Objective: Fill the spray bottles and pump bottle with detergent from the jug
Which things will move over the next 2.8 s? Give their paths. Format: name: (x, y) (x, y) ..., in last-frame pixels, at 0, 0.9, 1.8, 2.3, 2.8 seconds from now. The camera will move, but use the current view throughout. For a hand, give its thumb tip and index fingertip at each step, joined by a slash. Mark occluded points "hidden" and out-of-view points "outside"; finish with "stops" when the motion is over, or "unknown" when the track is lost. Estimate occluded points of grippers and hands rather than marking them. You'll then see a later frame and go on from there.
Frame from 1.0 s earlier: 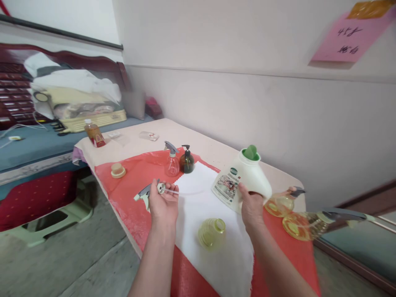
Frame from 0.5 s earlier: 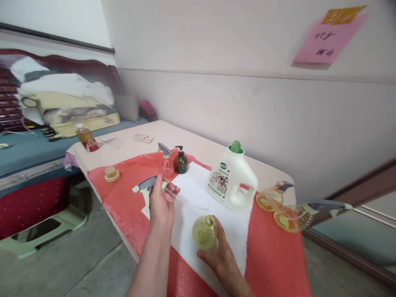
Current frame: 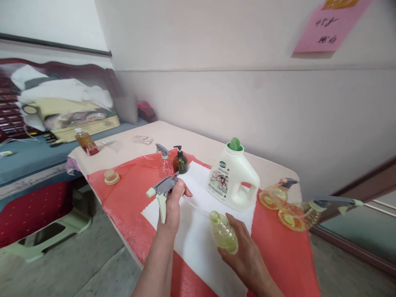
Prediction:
yellow spray bottle body: (224, 233) (260, 260) (248, 241) (255, 263) (236, 242)
grey and pale green trigger spray head: (165, 187) (204, 198) (200, 198) (202, 198) (190, 195)
left hand: (181, 181)/(179, 188) (224, 198)/(225, 208) (221, 198)/(223, 206) (221, 199)/(224, 209) (207, 193)/(208, 201)
right hand: (225, 245)/(225, 215) (255, 247)/(238, 237) (235, 254)/(244, 224) (253, 237)/(229, 234) (248, 232)/(221, 230)

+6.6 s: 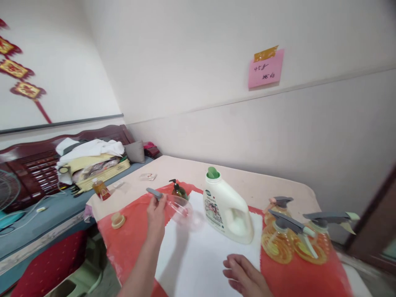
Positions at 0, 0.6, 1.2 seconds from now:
pink spray bottle body: (184, 214) (213, 264) (209, 264)
grey and pink trigger spray head: (155, 195) (188, 216) (179, 217)
left hand: (167, 194)/(167, 194) (194, 216)/(199, 222) (187, 219)/(192, 223)

